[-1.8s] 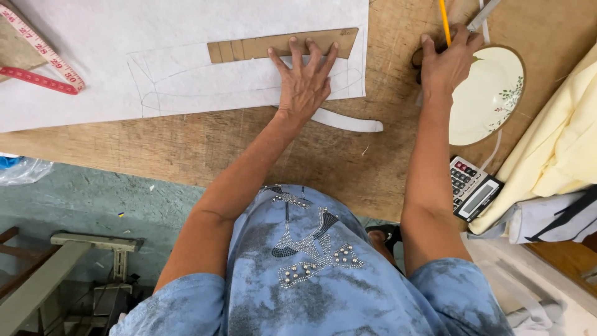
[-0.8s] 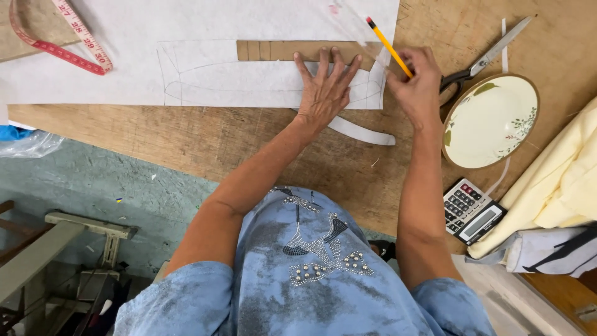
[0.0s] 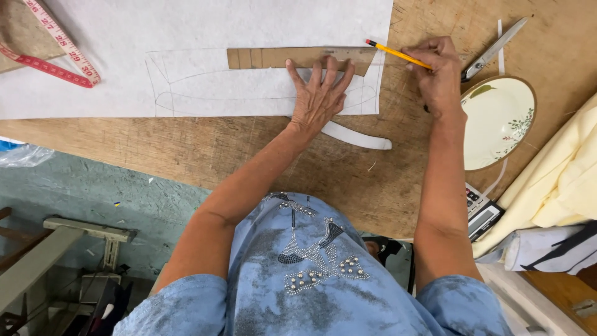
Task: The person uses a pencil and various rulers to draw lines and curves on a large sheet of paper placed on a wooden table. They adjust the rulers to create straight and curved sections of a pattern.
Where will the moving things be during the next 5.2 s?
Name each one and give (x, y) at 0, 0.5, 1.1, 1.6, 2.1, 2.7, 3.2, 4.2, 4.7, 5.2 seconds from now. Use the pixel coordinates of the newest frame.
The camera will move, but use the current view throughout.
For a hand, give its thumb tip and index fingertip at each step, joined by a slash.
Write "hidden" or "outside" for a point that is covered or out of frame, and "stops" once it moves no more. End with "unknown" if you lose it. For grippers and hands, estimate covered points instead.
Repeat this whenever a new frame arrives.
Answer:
yellow pencil: (401, 55) (408, 51) (410, 46) (409, 46) (410, 45) (410, 45) (476, 14) (439, 27) (438, 26) (414, 32)
right hand: (407, 63)/(404, 46) (407, 62)/(411, 43) (406, 57)/(414, 38) (407, 55)/(413, 37) (406, 55)/(414, 37) (407, 55)/(413, 41) (451, 26)/(440, 42) (411, 27)/(399, 31) (407, 26)/(398, 32) (384, 31)/(379, 37)

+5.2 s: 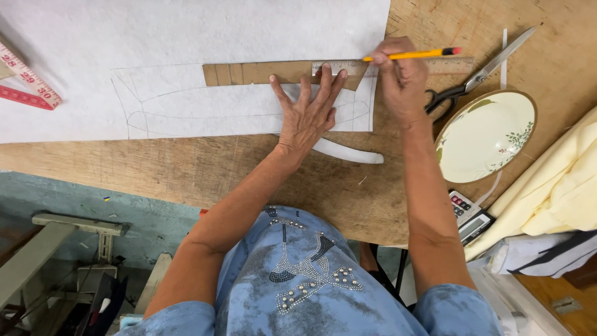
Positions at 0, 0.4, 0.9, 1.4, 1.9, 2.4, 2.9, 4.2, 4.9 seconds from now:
yellow pencil: (410, 55) (433, 43) (409, 43) (411, 94) (380, 109) (404, 134) (393, 130) (396, 103) (388, 132)
clear plastic ruler: (392, 67) (393, 67) (393, 65) (393, 82) (336, 100) (334, 98) (338, 98) stops
left hand: (333, 106)/(345, 71) (333, 106)/(345, 71) (334, 107)/(340, 75) (320, 102)/(333, 79) (325, 101)/(332, 80) (336, 109)/(351, 69) (340, 111)/(357, 69) stops
right hand: (376, 53)/(372, 57) (425, 53)/(413, 51) (405, 76)/(416, 60) (402, 110)/(409, 104) (369, 122)/(354, 129) (385, 109)/(388, 111) (378, 109)/(376, 106) (385, 80)/(380, 80) (369, 115)/(366, 120)

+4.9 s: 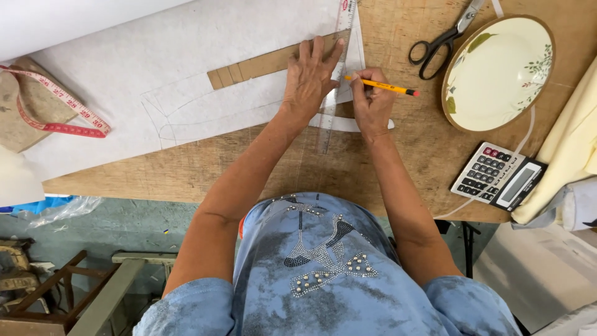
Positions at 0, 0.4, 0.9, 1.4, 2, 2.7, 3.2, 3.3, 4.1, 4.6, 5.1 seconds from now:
yellow pencil: (381, 85) (325, 90) (425, 78) (411, 76) (368, 83) (390, 78) (379, 78) (379, 79) (350, 78) (336, 77) (316, 80)
clear plastic ruler: (336, 75) (338, 73) (385, 80) stops
left hand: (337, 83)/(339, 39) (321, 69)/(331, 37) (300, 55)/(320, 52) (302, 51)/(332, 46) (303, 51)/(329, 46) (299, 53)/(333, 49) (301, 51)/(333, 46) (301, 53)/(332, 48) (301, 53)/(314, 41) (270, 55)/(287, 51) (280, 54)/(289, 52)
right hand: (357, 74)/(356, 80) (343, 99)/(327, 84) (410, 68)/(377, 72) (376, 56)/(368, 50) (338, 71)/(336, 68) (359, 66)/(357, 65) (346, 68)/(343, 66) (348, 69)/(344, 67) (319, 71)/(316, 69) (305, 72)/(301, 71) (284, 77)/(280, 76)

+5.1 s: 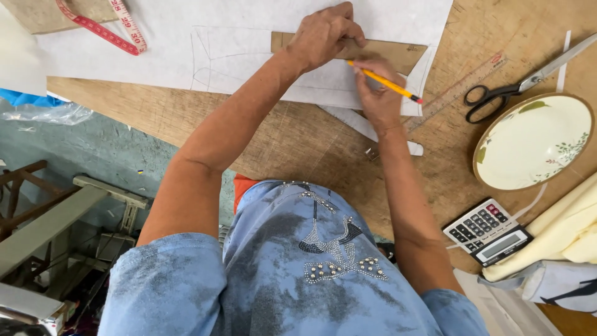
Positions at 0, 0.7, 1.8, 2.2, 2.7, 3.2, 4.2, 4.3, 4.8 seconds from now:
yellow pencil: (385, 82) (362, 78) (349, 71) (333, 71) (389, 72) (365, 106) (417, 170) (411, 179) (425, 180)
brown cardboard pattern strip: (349, 49) (349, 49) (349, 49) (349, 49) (347, 70) (345, 101) (432, 145) (433, 148) (435, 151)
left hand: (350, 41)/(360, 43) (307, 37)/(323, 41) (311, 39)/(324, 42) (317, 40)/(322, 43) (317, 63)/(321, 60) (317, 139)/(318, 111) (312, 134)/(306, 111) (313, 135)/(307, 113) (319, 134)/(314, 113)
right hand: (354, 67)/(352, 64) (333, 64)/(329, 62) (316, 61)/(312, 60) (301, 62)/(298, 60) (392, 84)/(377, 66) (362, 121)/(370, 104) (407, 191)/(415, 185) (396, 200)/(408, 188) (403, 205)/(415, 186)

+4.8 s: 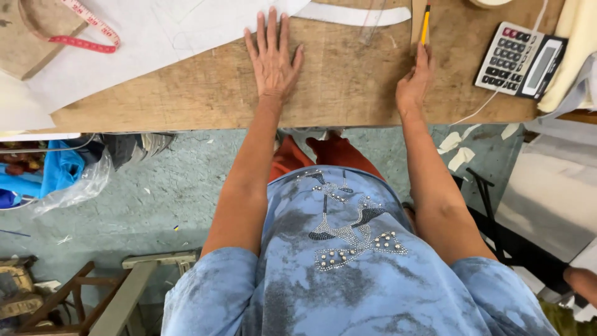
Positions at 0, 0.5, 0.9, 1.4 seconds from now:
yellow pencil: (424, 33) (455, 32) (466, 27) (466, 27)
brown cardboard pattern strip: (419, 11) outside stops
left hand: (302, 40)/(286, 14) (314, 40)/(293, 10) (350, 24)/outside outside
right hand: (419, 72)/(419, 41) (459, 19)/(452, 1) outside outside

